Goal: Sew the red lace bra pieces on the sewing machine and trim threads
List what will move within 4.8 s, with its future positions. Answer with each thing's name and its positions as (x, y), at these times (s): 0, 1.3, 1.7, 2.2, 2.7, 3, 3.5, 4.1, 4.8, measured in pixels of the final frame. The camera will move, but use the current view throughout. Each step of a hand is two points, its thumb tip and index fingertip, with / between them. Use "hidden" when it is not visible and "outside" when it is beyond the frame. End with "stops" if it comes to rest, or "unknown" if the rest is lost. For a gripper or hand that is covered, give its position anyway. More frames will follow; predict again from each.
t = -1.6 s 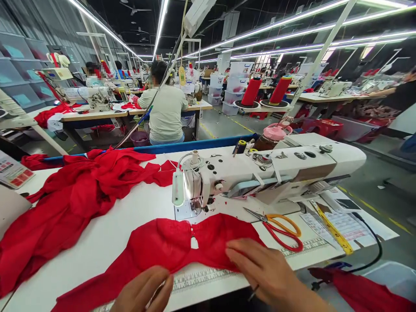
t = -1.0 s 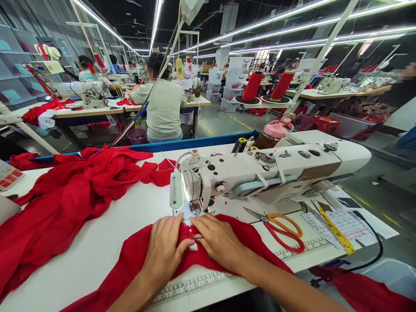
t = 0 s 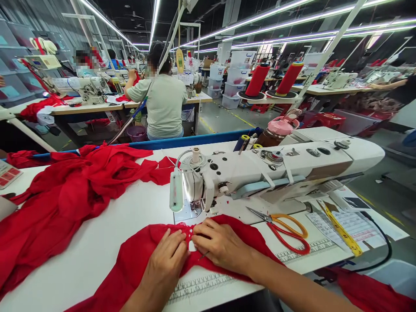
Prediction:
left hand: (185, 249)/(189, 243) (181, 247)/(193, 235) (177, 248)/(192, 237) (178, 247)/(192, 235) (178, 248)/(192, 234) (182, 246)/(191, 230) (182, 246)/(191, 232) (182, 246)/(191, 231) (184, 250)/(185, 226)
right hand: (198, 242)/(197, 244) (206, 231)/(196, 223) (202, 238)/(198, 236) (248, 227)/(240, 230) (197, 242)/(192, 228) (201, 237)/(192, 229) (195, 240)/(193, 235) (210, 231)/(199, 231) (196, 259)/(192, 228)

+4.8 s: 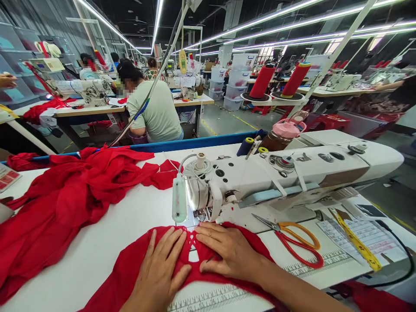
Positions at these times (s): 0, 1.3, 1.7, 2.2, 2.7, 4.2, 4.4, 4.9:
thin metal awl: hidden hidden hidden hidden hidden (221, 294) (221, 286) (235, 274)
left hand: (186, 261)/(187, 234) (186, 270)/(187, 234) (185, 270)/(187, 235) (185, 270)/(187, 234) (186, 272)/(187, 235) (169, 284)/(183, 269) (174, 274)/(183, 258) (165, 309)/(175, 281)
right hand: (200, 272)/(195, 237) (205, 278)/(195, 236) (205, 279)/(196, 236) (205, 285)/(196, 236) (205, 283)/(196, 236) (216, 267)/(201, 264) (212, 265)/(202, 257) outside/(222, 285)

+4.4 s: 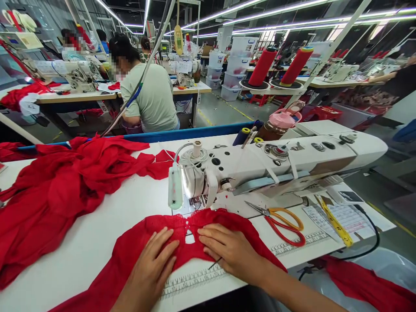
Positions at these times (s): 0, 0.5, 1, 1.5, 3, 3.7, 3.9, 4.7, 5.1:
red lace bra piece: (189, 232) (190, 233) (200, 288) (196, 283) (185, 240) stops
thin metal awl: (214, 263) (228, 253) (242, 241) (237, 239) hidden (206, 256) stops
left hand: (171, 255)/(179, 241) (163, 285)/(172, 262) (158, 270)/(156, 283) (162, 258)/(164, 264) (176, 264)/(182, 247) (170, 279)/(181, 246) (169, 288)/(181, 245) stops
right hand: (207, 246)/(197, 240) (223, 292)/(216, 263) (234, 255)/(231, 260) (230, 249)/(221, 252) (200, 265)/(189, 250) (207, 277)/(192, 251) (206, 273)/(191, 251) (205, 270)/(190, 250) (206, 269)/(190, 250)

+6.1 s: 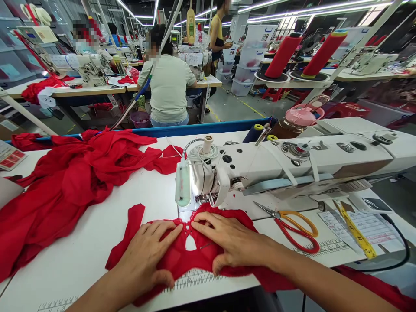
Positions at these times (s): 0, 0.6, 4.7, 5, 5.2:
red lace bra piece: hidden hidden hidden (179, 275) (189, 259)

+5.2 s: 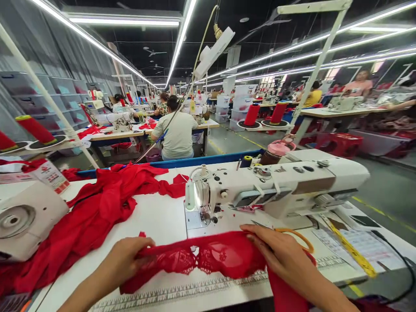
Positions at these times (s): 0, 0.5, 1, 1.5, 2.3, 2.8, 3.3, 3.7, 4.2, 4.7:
red lace bra piece: (196, 257) (199, 237) (201, 246) stops
left hand: (150, 252)/(153, 255) (140, 274)/(149, 256) (201, 293)/(206, 266) (193, 261)/(206, 251) (197, 235)/(197, 240) (195, 240)/(201, 242) (194, 260)/(197, 238) (192, 264)/(196, 238) (191, 267)/(195, 237) (189, 267)/(195, 237)
right hand: (256, 236)/(240, 228) (274, 260)/(256, 245) (230, 263)/(213, 254) (216, 252)/(205, 244) (203, 236)/(206, 239) (207, 243)/(202, 243) (211, 271)/(203, 228) (219, 275)/(205, 230) (223, 281)/(204, 230) unknown

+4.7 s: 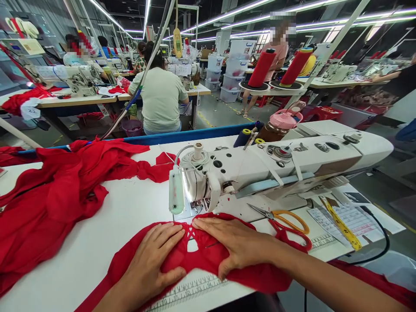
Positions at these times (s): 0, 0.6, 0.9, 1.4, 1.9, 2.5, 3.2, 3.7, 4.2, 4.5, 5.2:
thin metal awl: hidden hidden hidden hidden hidden (218, 265) (213, 289) (215, 295) (215, 291) (215, 290) (209, 264)

